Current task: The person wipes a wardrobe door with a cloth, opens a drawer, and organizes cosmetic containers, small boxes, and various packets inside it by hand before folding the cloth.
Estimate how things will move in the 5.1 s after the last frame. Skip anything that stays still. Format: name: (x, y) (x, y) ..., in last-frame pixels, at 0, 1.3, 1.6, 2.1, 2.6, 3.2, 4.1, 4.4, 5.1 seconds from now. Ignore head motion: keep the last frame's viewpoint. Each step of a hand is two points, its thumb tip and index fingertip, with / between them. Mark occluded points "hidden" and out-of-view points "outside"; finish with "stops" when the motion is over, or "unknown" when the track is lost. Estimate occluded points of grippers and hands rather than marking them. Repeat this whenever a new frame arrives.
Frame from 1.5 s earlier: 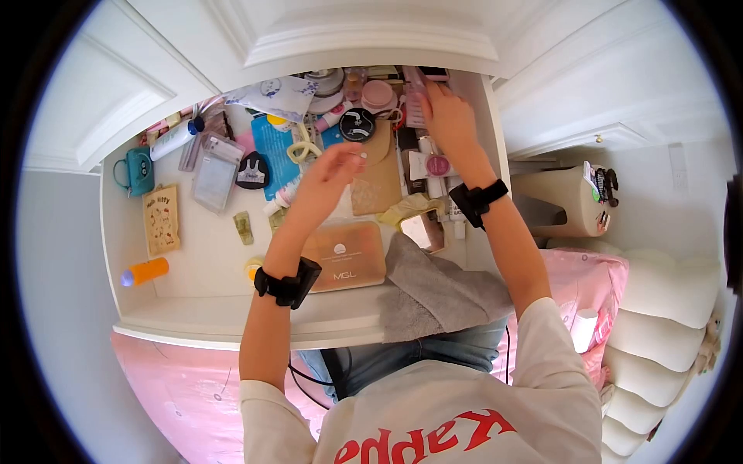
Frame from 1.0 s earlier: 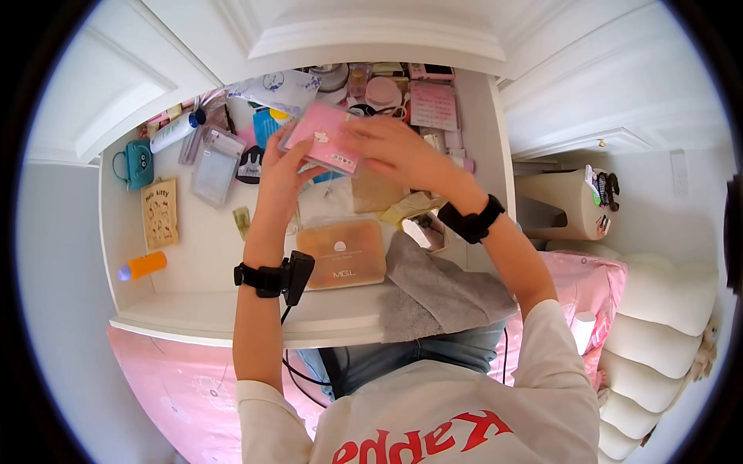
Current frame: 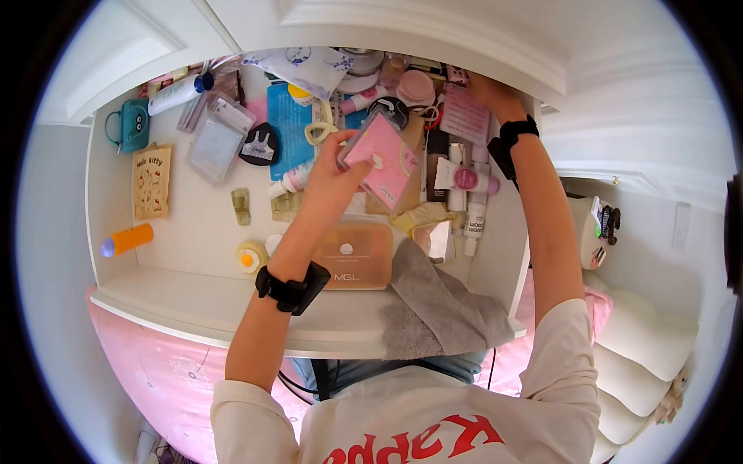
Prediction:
pink rainbow-print case: (380, 159) (384, 164) (384, 163) (376, 161) (375, 162) (393, 180) (397, 187) (402, 170) (394, 153)
pink digital camera: (457, 75) (467, 202) (450, 207) (454, 227) (446, 228) (437, 222) (406, 176) (397, 164) (371, 156)
left hand: (372, 161)/(358, 136) (371, 159)/(362, 130) (371, 157)/(362, 129) (359, 138)/(355, 121) (358, 137)/(355, 127) (397, 166)/(392, 142) (387, 176)/(362, 124) (379, 160)/(350, 117) (348, 143)/(350, 118)
right hand: (470, 74)/(467, 52) (485, 193)/(502, 117) (470, 197)/(481, 124) (468, 210)/(466, 137) (463, 210)/(461, 139) (419, 190)/(434, 156) (437, 159)/(440, 125) (447, 142)/(456, 102) (506, 100)/(500, 99)

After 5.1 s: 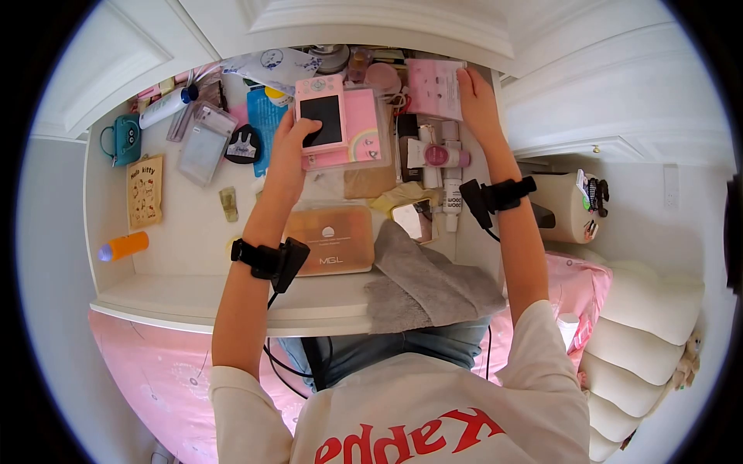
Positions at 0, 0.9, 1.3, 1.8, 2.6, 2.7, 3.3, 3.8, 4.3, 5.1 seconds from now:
pink rainbow-print case: (358, 129) (360, 135) (354, 133) (342, 144) (357, 110) (367, 109) (445, 83) (434, 82) hidden hidden
pink digital camera: (322, 114) (320, 115) (310, 114) (313, 111) (305, 109) (312, 113) (301, 108) (297, 108) (313, 115) (299, 115)
pink false eyelash box: (437, 89) (424, 134) (422, 107) (394, 118) (393, 160) (393, 161) (453, 119) (442, 115) (435, 91) (430, 101)
left hand: (314, 122)/(317, 104) (308, 123)/(317, 121) (303, 121)/(306, 116) (309, 119)/(310, 100) (299, 117)/(301, 97) (308, 119)/(308, 95) (291, 101)/(301, 86) (287, 100)/(301, 87) (298, 108)/(315, 96) (279, 110)/(296, 102)
right hand: (460, 72)/(456, 73) (435, 133)/(427, 117) (445, 127)/(444, 108) (402, 162)/(387, 147) (410, 136)/(399, 128) (410, 135)/(399, 128) (466, 98)/(475, 95) (449, 94)/(455, 95) (447, 84)/(461, 78) (437, 87)/(443, 80)

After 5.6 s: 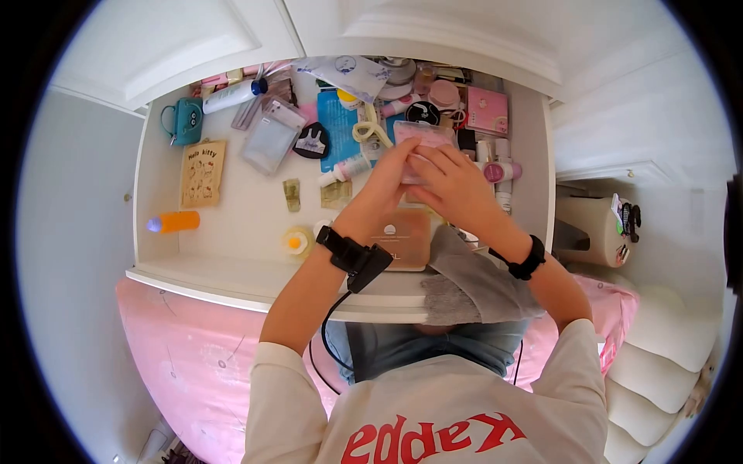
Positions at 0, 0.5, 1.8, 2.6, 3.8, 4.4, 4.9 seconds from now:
pink false eyelash box: (423, 142) (427, 161) (425, 166) (379, 129) (393, 144) (390, 148) (396, 145)
clear plastic case with blue label: (269, 142) (269, 142) (363, 106) (409, 146) (487, 113) (490, 115) (497, 120)
left hand: (413, 138)/(425, 144) (423, 149)/(413, 143) (422, 151)/(408, 139) (400, 140)/(379, 129) (387, 136)/(376, 133) (384, 141)/(373, 137) (389, 137)/(377, 133)
right hand: (420, 191)/(412, 158) (367, 119)/(362, 105) (406, 135)/(387, 111) (404, 191)/(418, 144) (489, 97)/(488, 85) (496, 121)/(496, 95) (508, 124)/(502, 99)

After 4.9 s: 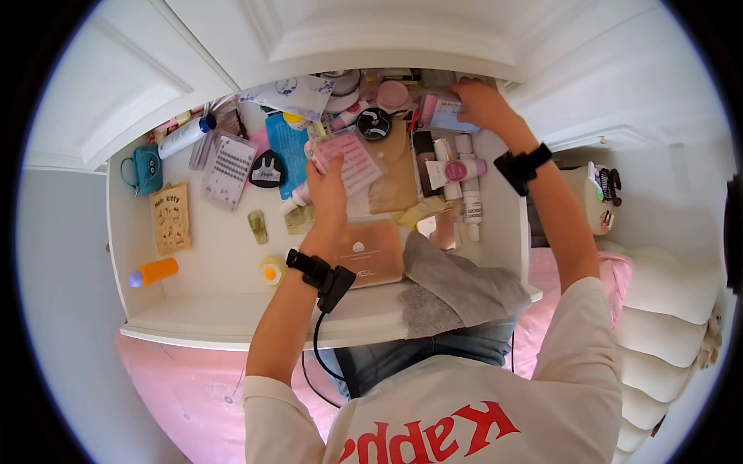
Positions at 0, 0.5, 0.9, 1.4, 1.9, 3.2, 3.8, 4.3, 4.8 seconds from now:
pink rainbow-print case: (430, 109) (549, 78) (420, 109) (372, 163) (380, 164) (392, 174) (379, 173) (431, 98) hidden
pink false eyelash box: (348, 161) (360, 155) (358, 148) (322, 143) (326, 144) (346, 150) (332, 148) (318, 134) (319, 134)
clear plastic case with blue label: (452, 114) (557, 119) (422, 146) (372, 179) (378, 182) (393, 185) (379, 186) (452, 119) (444, 110)
left hand: (339, 155)/(328, 152) (341, 149)/(340, 142) (326, 139)/(348, 133) (292, 137)/(311, 128) (293, 140)/(321, 129) (317, 143)/(341, 133) (300, 143)/(321, 131) (281, 134)/(308, 119) (279, 133)/(311, 118)
right hand: (464, 116)/(454, 91) (552, 127)/(557, 116) (420, 158)/(437, 131) (376, 190)/(384, 156) (378, 190)/(392, 150) (379, 194)/(407, 148) (380, 199)/(386, 161) (477, 121)/(465, 88) (436, 102)/(421, 90)

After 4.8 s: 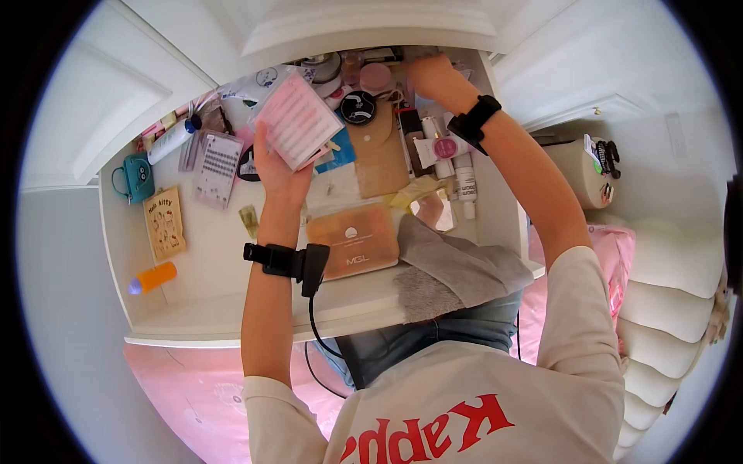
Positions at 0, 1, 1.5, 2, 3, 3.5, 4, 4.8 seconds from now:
clear plastic case with blue label: (427, 85) (416, 74) (396, 97) (425, 89) (430, 102) (435, 94) (433, 93) (422, 112)
right hand: (419, 79)/(403, 69) (433, 83)/(431, 61) (398, 111)/(410, 87) (422, 81)/(410, 68) (425, 88)/(416, 81) (396, 95)/(374, 78) (405, 88)/(396, 75) (433, 128)/(406, 96)

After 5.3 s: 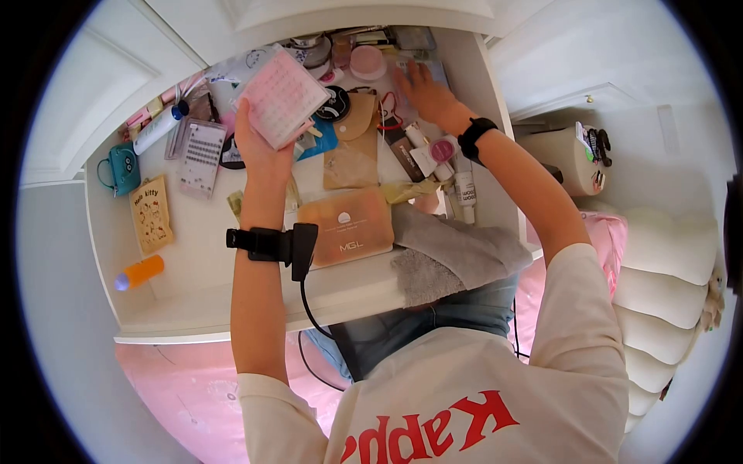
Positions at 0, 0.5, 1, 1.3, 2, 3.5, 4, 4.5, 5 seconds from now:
pink digital camera: hidden hidden hidden hidden hidden (326, 107) (327, 106) (229, 94) (241, 96)
pink false eyelash box: (282, 97) (284, 100) (348, 110) (346, 124) (372, 101) (415, 72) (414, 68) (405, 74) (405, 74)
left hand: (244, 99)/(269, 82) (248, 98)/(272, 84) (334, 108)/(339, 105) (330, 105)/(340, 101) (337, 107)/(350, 102) (315, 103)/(322, 101) (317, 102)/(322, 99) (210, 96)/(221, 91) (221, 94)/(234, 87)
right hand: (417, 98)/(397, 68) (408, 80)/(396, 50) (363, 110)/(359, 94) (361, 122)/(351, 109) (393, 99)/(378, 95) (402, 92)/(393, 66) (406, 84)/(391, 74) (362, 112)/(351, 95) (345, 231)/(332, 204)

